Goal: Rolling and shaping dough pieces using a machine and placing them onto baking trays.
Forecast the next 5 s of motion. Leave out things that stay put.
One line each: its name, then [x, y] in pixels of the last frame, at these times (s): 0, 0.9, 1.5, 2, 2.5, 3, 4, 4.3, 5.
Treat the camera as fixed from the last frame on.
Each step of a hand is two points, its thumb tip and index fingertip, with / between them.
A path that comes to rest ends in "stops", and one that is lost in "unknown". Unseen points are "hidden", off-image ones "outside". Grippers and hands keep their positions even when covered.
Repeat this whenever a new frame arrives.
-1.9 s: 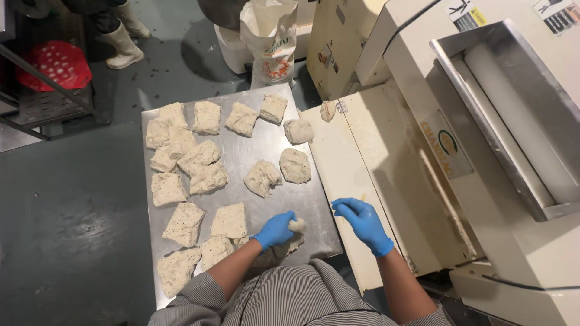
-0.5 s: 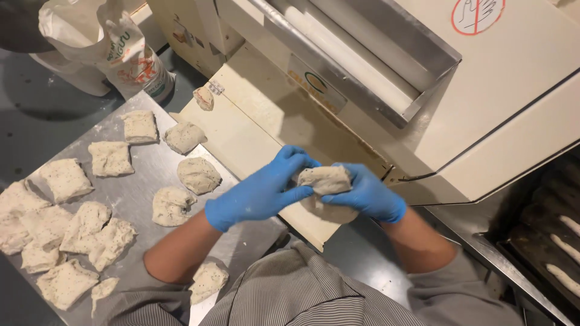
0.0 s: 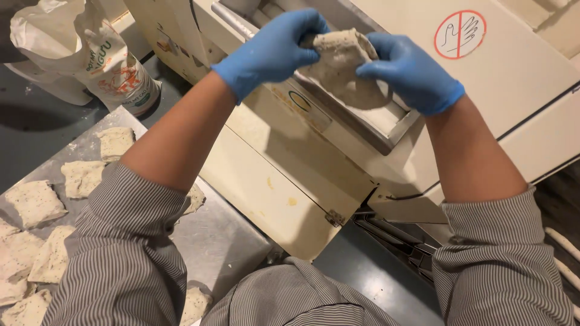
seeded dough lump: [349, 68] [310, 65] hidden hidden hidden hidden hidden hidden hidden
round seeded dough lump: [193, 198] [193, 198] [194, 171] [203, 208] [252, 256] [287, 246] [311, 255] [313, 243] [376, 64]
left hand: [318, 59]/[320, 37] [190, 245]/[192, 233] [146, 280]/[150, 263] [173, 255]/[191, 246] [232, 250]/[254, 234] [263, 239]/[286, 232] [295, 213]/[308, 223] [332, 234]/[329, 199] unknown
right hand: [360, 76]/[343, 55] [280, 174]/[270, 163] [186, 176]/[191, 153] [192, 214]/[202, 201] [264, 250]/[263, 227] [304, 259]/[302, 243] [336, 272]/[319, 246] [327, 247]/[307, 228] [404, 80]/[417, 68]

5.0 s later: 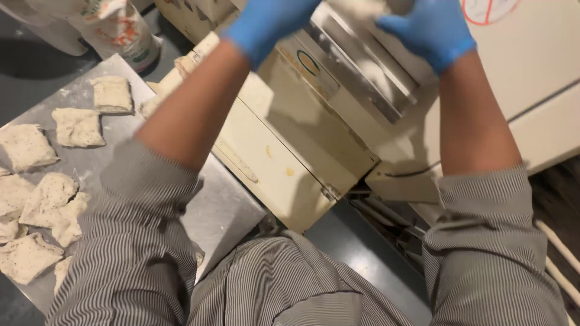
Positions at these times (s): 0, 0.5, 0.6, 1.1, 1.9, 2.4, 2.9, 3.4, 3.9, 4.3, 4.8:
round seeded dough lump: [360, 9] [351, 38] hidden hidden hidden hidden hidden hidden hidden hidden hidden
long dough roll: [234, 159] [234, 159] [234, 159] [178, 123] [464, 271] outside [565, 307] stops
long dough roll: hidden hidden hidden hidden hidden hidden hidden hidden [193, 147] [172, 156] [258, 193]
right hand: [384, 17]/[399, 3] [221, 156]/[225, 150] [219, 150]/[228, 151] [206, 121]/[203, 128] [494, 325]/[471, 294] outside [538, 322]/[550, 318] [322, 252]/[318, 246] [204, 167]/[211, 158] [185, 165]/[186, 171] [265, 200]/[254, 181]

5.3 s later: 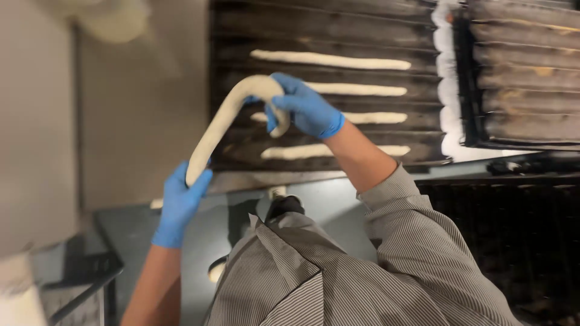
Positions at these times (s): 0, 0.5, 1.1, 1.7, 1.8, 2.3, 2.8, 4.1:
long dough roll: [237, 95] [319, 65] [327, 81] stops
left hand: [209, 174]/[205, 165] [277, 64]/[273, 55] [226, 191]/[215, 180] outside outside outside outside outside
right hand: [276, 101]/[260, 94] [376, 70]/[375, 58] [297, 122]/[292, 114] outside outside outside outside outside

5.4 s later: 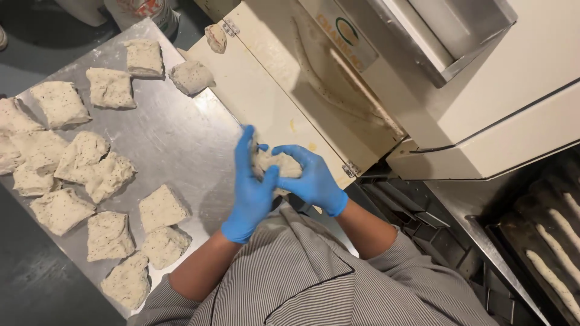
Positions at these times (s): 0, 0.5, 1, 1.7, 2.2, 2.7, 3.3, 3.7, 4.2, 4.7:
oval seeded dough lump: [276, 168] [344, 95] outside hidden hidden hidden hidden hidden hidden hidden
long dough roll: [326, 91] [326, 91] [326, 91] [304, 58] [383, 122] outside outside outside outside outside
dark grooved baguette tray: [544, 245] [544, 245] [544, 245] [544, 245] [544, 245] [544, 245] [544, 245] [544, 245] outside [560, 277]
left hand: [273, 165]/[253, 131] [272, 162]/[261, 132] [240, 178]/[244, 167] [247, 203]/[249, 192] [349, 175]/[335, 139] [542, 272]/[541, 262] outside outside outside outside
right hand: [274, 180]/[274, 149] [349, 98]/[346, 82] outside [316, 84]/[310, 87] [431, 156]/[408, 128] outside outside outside outside outside

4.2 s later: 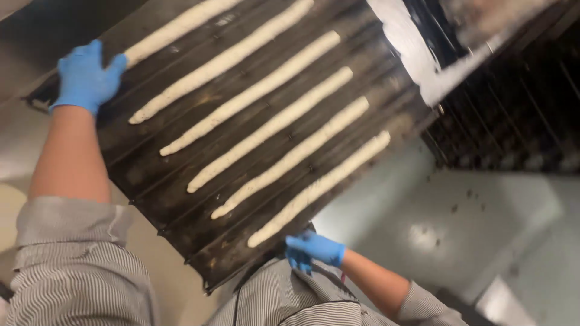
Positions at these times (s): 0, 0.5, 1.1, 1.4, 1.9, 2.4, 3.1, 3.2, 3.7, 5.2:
dark grooved baguette tray: [254, 122] [236, 137] [394, 185] [557, 210] outside outside outside outside hidden hidden
left hand: [116, 57]/[91, 42] [124, 53]/[115, 68] [255, 91]/[244, 102] [394, 76]/[367, 91] outside/[564, 57] outside outside [565, 114]/[553, 120] [291, 313]/[292, 295] outside
right hand: [287, 238]/[290, 256] [306, 239]/[294, 235] [484, 285]/[468, 280] outside outside outside outside outside [346, 161]/[339, 169] outside

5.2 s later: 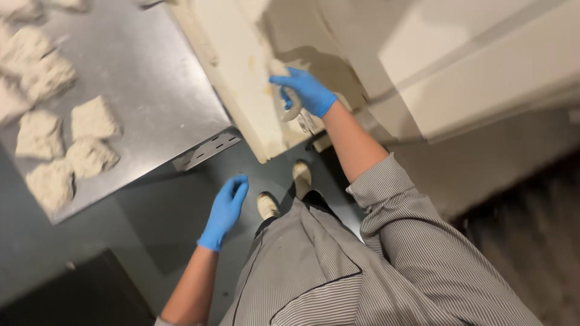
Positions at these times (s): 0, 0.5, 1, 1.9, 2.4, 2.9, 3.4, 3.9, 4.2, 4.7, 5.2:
long dough roll: [281, 77] [467, 247] [510, 317] outside stops
long dough roll: [201, 36] hidden hidden hidden [168, 21] [263, 67] [362, 218] outside outside [494, 314] [494, 314]
left hand: [246, 188]/[245, 178] [363, 223]/[365, 215] [466, 273]/[474, 269] [278, 129]/[268, 116] [204, 49]/[187, 50] [271, 113]/[267, 93] [326, 195]/[331, 192] [459, 291]/[457, 277] [480, 282]/[480, 279] [440, 255]/[439, 243] [281, 254]/[277, 241]
right hand: [274, 81]/[272, 82] [462, 279]/[456, 248] outside [383, 241]/[386, 233] [353, 219]/[354, 210] [305, 139]/[297, 147] [359, 238]/[346, 218] outside outside [486, 315]/[493, 312] [323, 227]/[321, 220]

